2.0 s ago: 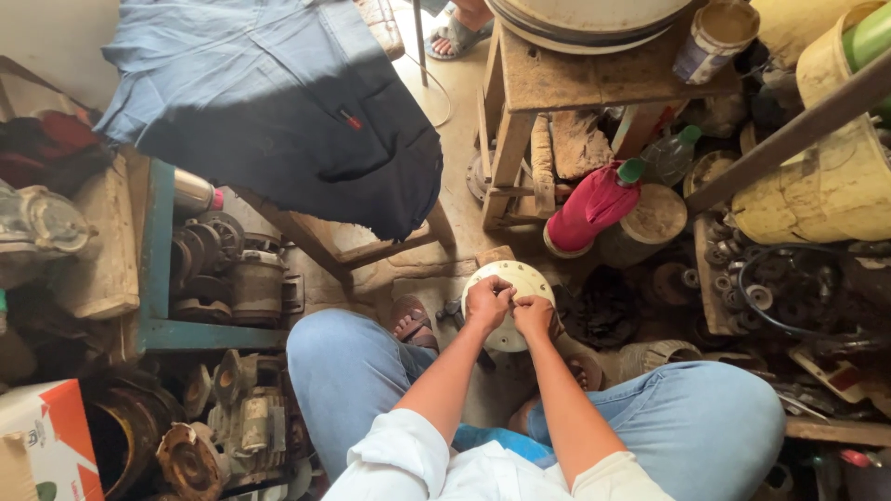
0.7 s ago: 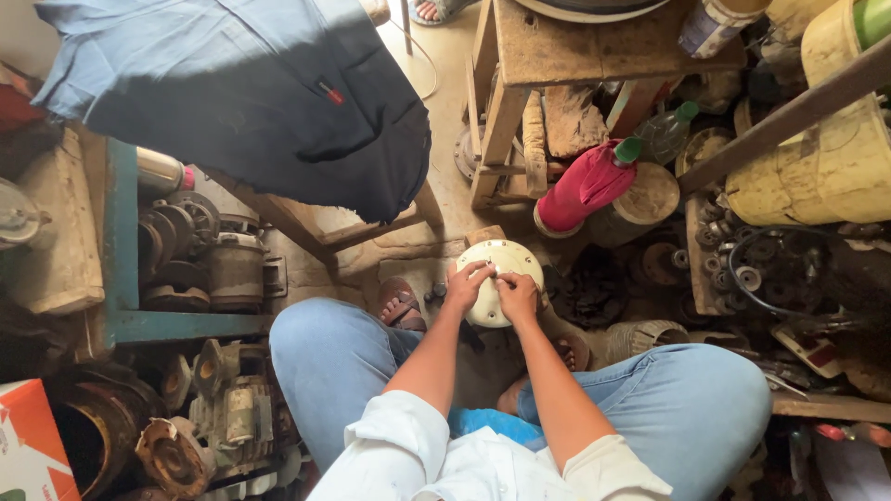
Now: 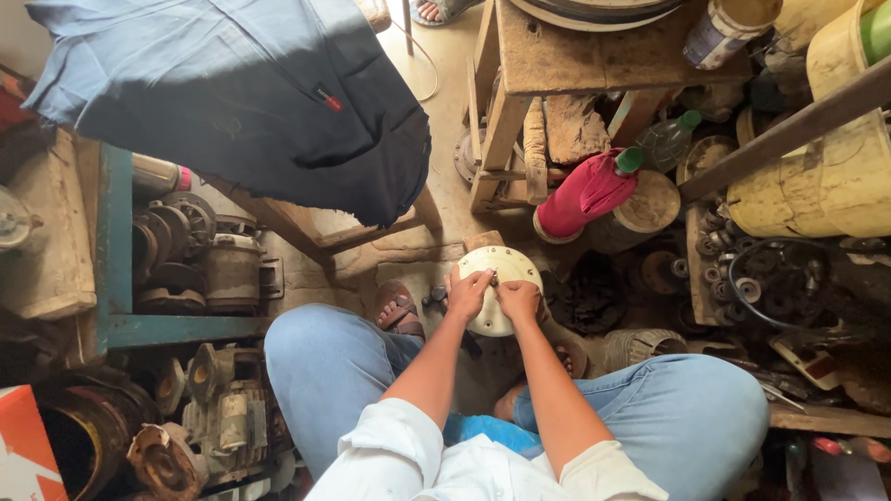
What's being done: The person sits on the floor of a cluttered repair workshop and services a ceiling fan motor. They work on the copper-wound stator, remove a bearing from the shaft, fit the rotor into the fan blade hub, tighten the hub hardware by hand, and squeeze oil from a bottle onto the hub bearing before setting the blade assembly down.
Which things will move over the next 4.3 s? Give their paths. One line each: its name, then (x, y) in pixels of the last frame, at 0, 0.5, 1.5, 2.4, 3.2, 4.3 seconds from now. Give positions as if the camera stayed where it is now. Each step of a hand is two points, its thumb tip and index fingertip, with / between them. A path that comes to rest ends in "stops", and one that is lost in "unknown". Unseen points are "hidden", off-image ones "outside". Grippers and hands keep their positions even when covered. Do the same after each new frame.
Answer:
left hand: (493, 268)/(493, 272) (499, 276)/(496, 276) (513, 273)/(508, 275) (512, 282)/(507, 281) (508, 280)/(504, 280) (487, 269)/(488, 272)
right hand: (496, 281)/(497, 285) (500, 283)/(499, 280) (510, 283)/(511, 287) (511, 288)/(510, 282) (508, 282)/(507, 279) (487, 288)/(484, 270)

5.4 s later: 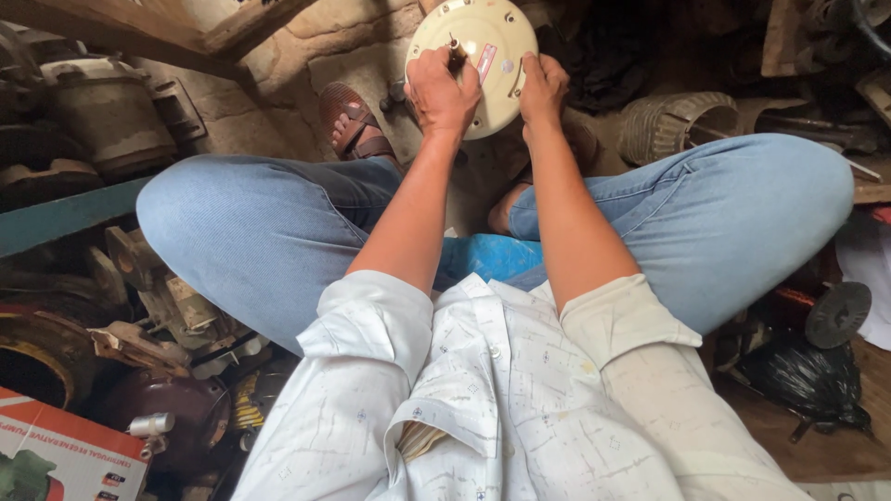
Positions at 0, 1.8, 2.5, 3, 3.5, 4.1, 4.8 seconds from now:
cream round fan motor cover: (472, 65) hidden hidden (709, 20) (630, 49) (556, 79) (558, 79)

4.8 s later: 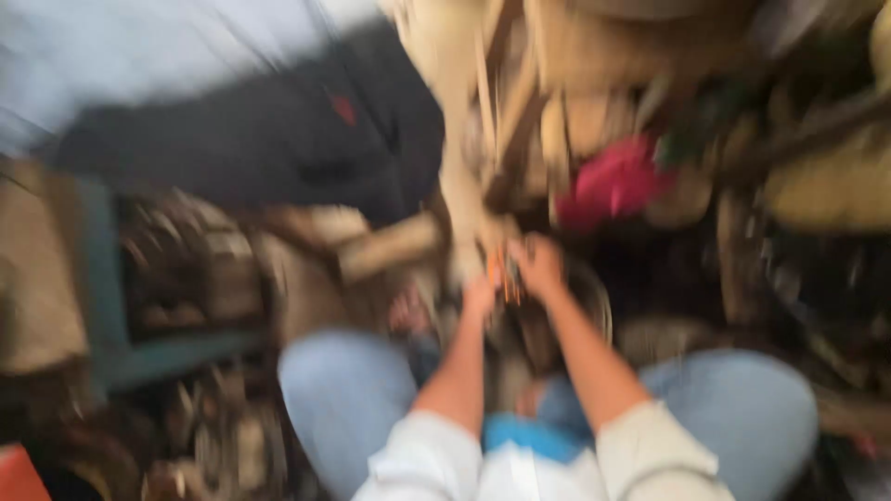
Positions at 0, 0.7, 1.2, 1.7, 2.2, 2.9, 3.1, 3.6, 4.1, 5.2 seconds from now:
copper-wound stator with shaft: (507, 274) (588, 292) (541, 352) (521, 350) (518, 347) (504, 343) (504, 338) (504, 334) (506, 335) (498, 321)
dark dirty rag: (574, 309) (574, 309) (574, 309) (574, 309) (574, 309) (574, 309) (574, 309) (574, 309) (597, 244) hidden
left hand: (508, 254)/(496, 262) (502, 247)/(608, 242) (479, 329)/(549, 313) (464, 334)/(513, 316) (460, 339)/(511, 319) (453, 331)/(503, 314) (451, 327)/(499, 311) (453, 323)/(498, 309) (454, 321)/(504, 309) (528, 364)/(451, 273)
right hand: (503, 237)/(516, 243) (620, 323)/(623, 289) (603, 396)/(582, 347) (546, 388)/(540, 337) (543, 384)/(544, 341) (597, 301)/(584, 306) (592, 304)/(575, 311) (588, 305)/(569, 315) (625, 272)/(616, 279) (591, 358)/(608, 322)

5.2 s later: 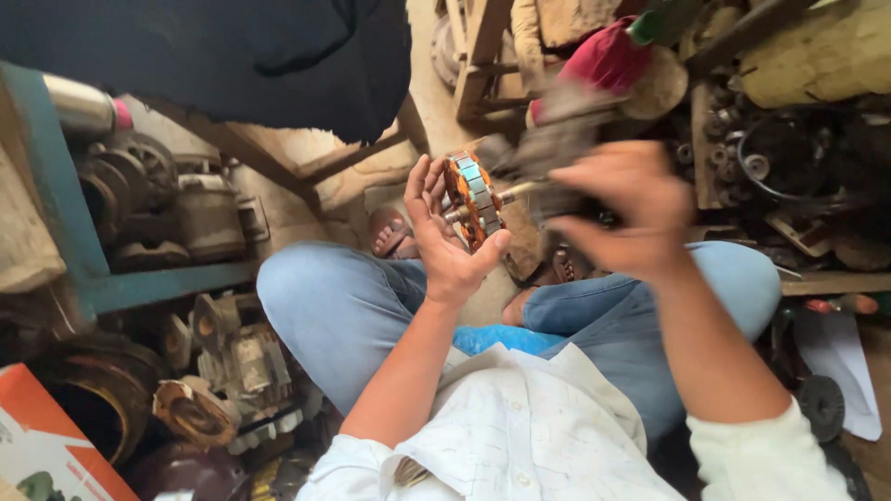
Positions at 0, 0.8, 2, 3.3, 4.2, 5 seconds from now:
copper-wound stator with shaft: (473, 203) (483, 216) (505, 230) (502, 229) (505, 229) (503, 235)
dark dirty rag: (564, 146) (574, 146) (531, 185) (561, 149) hidden hidden
left hand: (503, 237)/(425, 163) (486, 195)/(464, 167) (483, 191)/(512, 199) (431, 207)/(521, 175) (442, 212)/(512, 180) (428, 212)/(529, 176)
right hand: (562, 227)/(575, 183) (512, 195)/(513, 188) (535, 218)/(518, 206) (623, 115)/(633, 99) (552, 252)/(535, 229) (584, 191)/(579, 181)

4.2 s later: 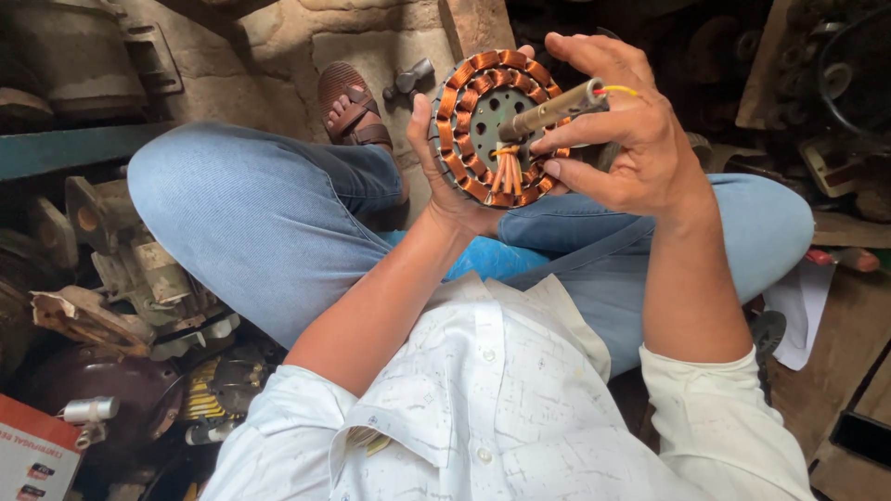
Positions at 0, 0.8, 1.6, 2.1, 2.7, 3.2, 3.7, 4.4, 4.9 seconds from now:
copper-wound stator with shaft: (500, 129) (496, 145) (498, 123) (510, 127) (500, 113) (529, 111) (569, 122) (542, 141) (566, 162)
left hand: (414, 93)/(520, 55) (393, 96)/(550, 56) (411, 93)/(532, 74) (436, 90)/(537, 91) (477, 122)/(472, 46) (564, 179)/(493, 31) (579, 143)/(546, 7) (553, 200)/(562, 23) (553, 211)/(590, 54)
right hand: (556, 173)/(542, 140) (630, 97)/(623, 78) (625, 75)/(628, 39) (636, 58)/(635, 39) (623, 54)/(605, 60) (610, 53)/(585, 109) (625, 104)/(616, 97) (538, 104)/(570, 104) (544, 117)/(576, 118)

